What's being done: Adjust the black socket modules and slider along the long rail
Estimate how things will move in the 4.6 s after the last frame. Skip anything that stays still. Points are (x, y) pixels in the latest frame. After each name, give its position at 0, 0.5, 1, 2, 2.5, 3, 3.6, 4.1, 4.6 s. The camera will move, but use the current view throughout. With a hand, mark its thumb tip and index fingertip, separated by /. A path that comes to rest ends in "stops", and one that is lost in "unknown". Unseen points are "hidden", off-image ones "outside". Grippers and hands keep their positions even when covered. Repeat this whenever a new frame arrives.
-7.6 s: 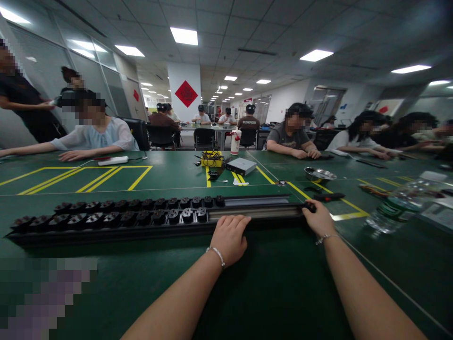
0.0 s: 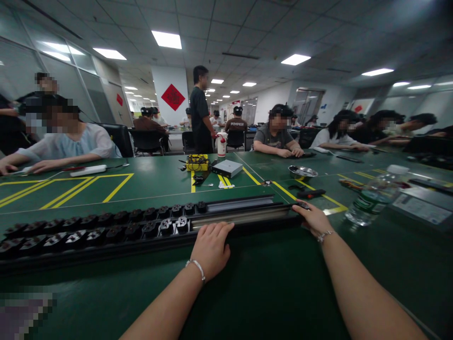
black socket module: (303, 206) (303, 206) (304, 206) (306, 206) (306, 207) (321, 211) (328, 216) (317, 228) (317, 228)
left hand: (226, 245)/(234, 225) (225, 245)/(234, 225) (225, 245)/(235, 226) (226, 245)/(235, 225) (226, 246)/(235, 226) (226, 246)/(234, 226) (226, 250)/(236, 225) (180, 221)/(189, 217) (173, 232)/(174, 216)
right hand: (293, 206)/(295, 201) (293, 206)/(296, 200) (294, 205)/(297, 200) (295, 204)/(301, 203) (294, 203)/(300, 203) (311, 207)/(317, 212) (316, 210)/(321, 210) (218, 216)/(216, 215) (180, 227)/(183, 217)

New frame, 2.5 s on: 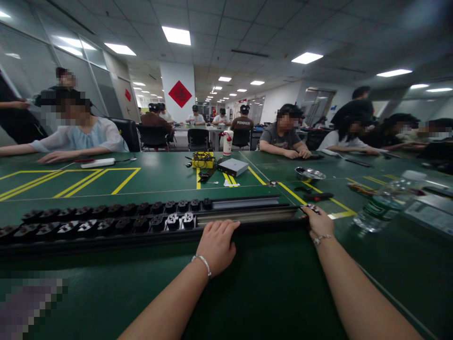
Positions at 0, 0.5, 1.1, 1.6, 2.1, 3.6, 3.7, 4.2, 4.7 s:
black socket module: (314, 210) (329, 215) (336, 221) (327, 231) stops
left hand: (231, 243)/(241, 225) (230, 243)/(240, 224) (230, 247)/(242, 224) (187, 216)/(196, 213) (180, 226)/(181, 211) (182, 228)/(184, 230) stops
right hand: (301, 206)/(306, 205) (318, 210)/(324, 215) (323, 214)/(328, 214) (224, 214)/(222, 213) (186, 222)/(190, 212) (192, 222)/(194, 212) stops

